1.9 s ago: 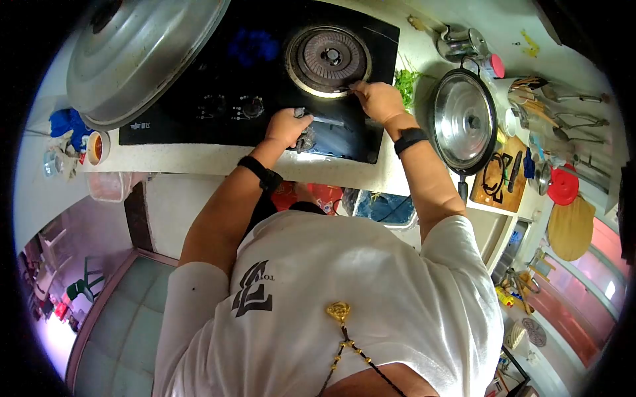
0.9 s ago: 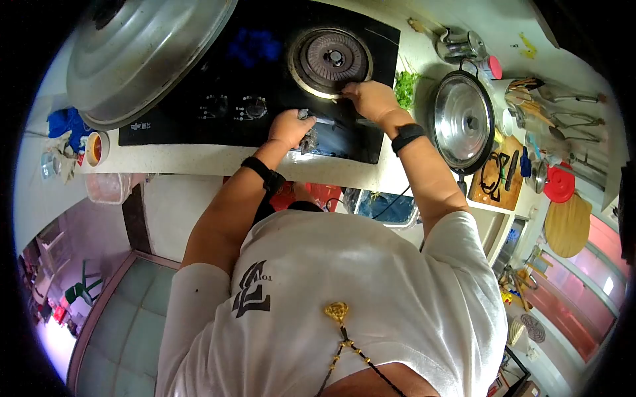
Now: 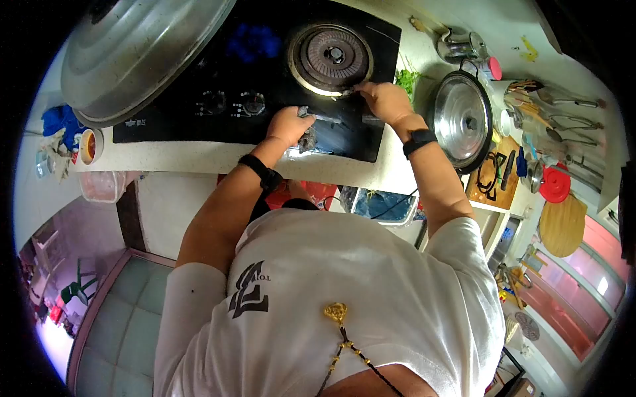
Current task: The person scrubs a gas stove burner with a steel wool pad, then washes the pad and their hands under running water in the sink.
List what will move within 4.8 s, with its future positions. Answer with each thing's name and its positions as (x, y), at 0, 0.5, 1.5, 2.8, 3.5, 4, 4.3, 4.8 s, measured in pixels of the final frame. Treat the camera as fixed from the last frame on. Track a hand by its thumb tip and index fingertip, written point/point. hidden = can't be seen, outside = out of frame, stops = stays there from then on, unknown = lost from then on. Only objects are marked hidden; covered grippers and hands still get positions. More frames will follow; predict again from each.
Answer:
small dark-handled brush: (352, 90) (351, 93) hidden (308, 73) hidden hidden hidden (314, 85)
right hand: (365, 94)/(355, 88) (362, 99)/(356, 93) (325, 34)/(326, 33) (311, 84)/(309, 74) (302, 76)/(298, 68) (302, 77)/(303, 71) (303, 68)/(306, 63) (320, 90)/(316, 83)

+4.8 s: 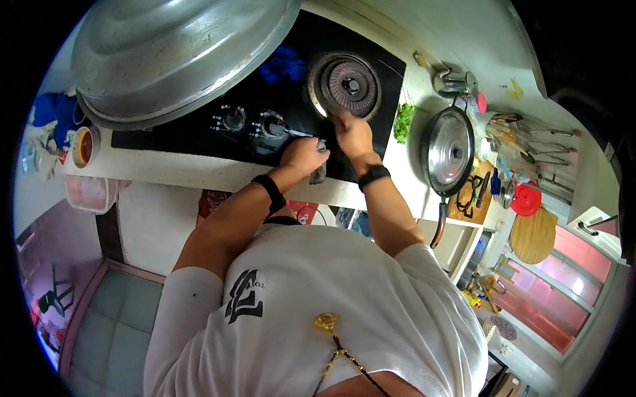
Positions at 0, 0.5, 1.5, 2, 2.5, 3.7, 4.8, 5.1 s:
small dark-handled brush: (333, 114) (338, 114) (330, 110) (346, 123) (333, 108) (375, 124) (381, 113) (381, 108)
right hand: (338, 120)/(335, 112) (340, 119)/(336, 113) (335, 117)/(329, 110) (350, 137)/(346, 124) (339, 121)/(335, 112) (376, 140)/(375, 128) (381, 121)/(381, 112) (380, 115)/(380, 107)

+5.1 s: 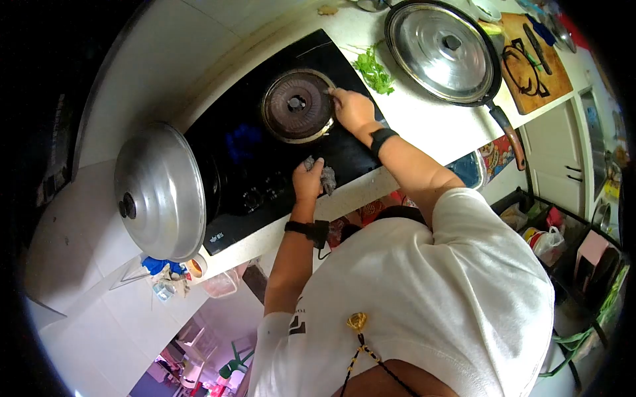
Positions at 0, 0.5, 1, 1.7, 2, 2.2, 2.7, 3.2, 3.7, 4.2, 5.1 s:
small dark-handled brush: (329, 91) (326, 86) (322, 79) (307, 71) (303, 70) (296, 71) (321, 76) (321, 71) (304, 66) (304, 68) (269, 79)
right hand: (334, 97)/(329, 91) (333, 95)/(327, 88) (328, 88)/(321, 81) (317, 79)/(307, 75) (313, 77)/(303, 74) (307, 78)/(297, 75) (328, 83)/(323, 79) (333, 77)/(324, 72) (322, 71)/(308, 67) (323, 74)/(310, 68) (292, 77)/(277, 77)

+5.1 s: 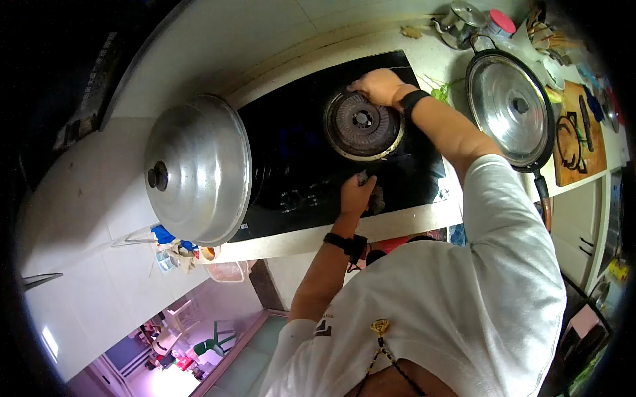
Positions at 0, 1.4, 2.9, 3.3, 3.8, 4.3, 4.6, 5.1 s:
gray scrubbing pad: (376, 198) (375, 196) (376, 198) (378, 196) (382, 189) (374, 90) (372, 87) (397, 120)
small dark-handled brush: (349, 89) (398, 103) (391, 106) (399, 125) (465, 162) stops
left hand: (376, 177)/(371, 187) (375, 174)/(371, 183) (374, 177)/(371, 182) (375, 177)/(371, 180) (377, 171)/(381, 173) (369, 201)/(364, 190) stops
right hand: (366, 92)/(350, 87) (406, 111)/(400, 105) (398, 114)/(401, 108) (409, 124)/(411, 120) (390, 189)/(390, 167) (378, 90)/(377, 79) (377, 88)/(367, 85) (399, 128)/(400, 121)

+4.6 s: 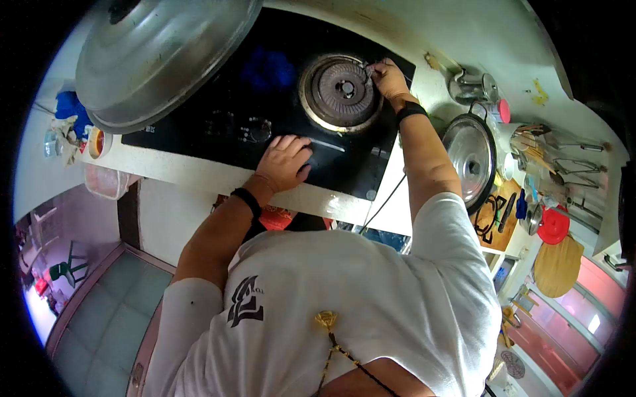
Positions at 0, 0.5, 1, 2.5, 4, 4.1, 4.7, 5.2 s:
gray scrubbing pad: (371, 72) (372, 112) (349, 144) (331, 46) (311, 103) (305, 91) (354, 122) (352, 124)
right hand: (374, 76)/(367, 68) (369, 119)/(372, 114) (354, 155)/(354, 146) (318, 64)/(315, 61) (314, 98)/(315, 93) (304, 102)/(300, 93) (366, 135)/(362, 126) (343, 136)/(341, 132)

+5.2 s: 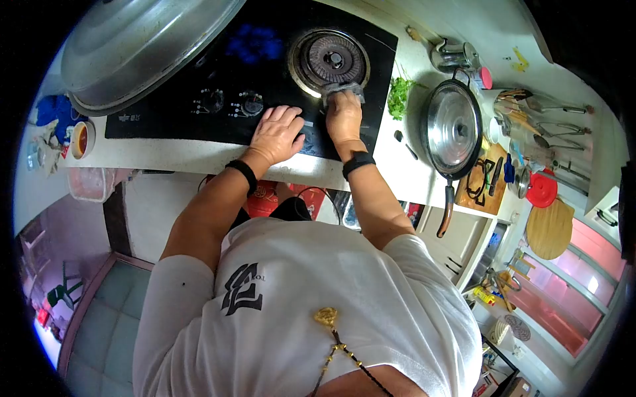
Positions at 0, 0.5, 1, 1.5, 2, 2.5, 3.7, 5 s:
gray scrubbing pad: (343, 91) (340, 91) (296, 83) (343, 93) (341, 83) (338, 92) (322, 96) (334, 99)
right hand: (335, 104)/(333, 100) (331, 100)/(329, 95) (305, 91)/(299, 80) (358, 96)/(356, 87) (331, 93)/(334, 92) (338, 106)/(344, 103) (334, 98)/(332, 94) (343, 100)/(340, 96)

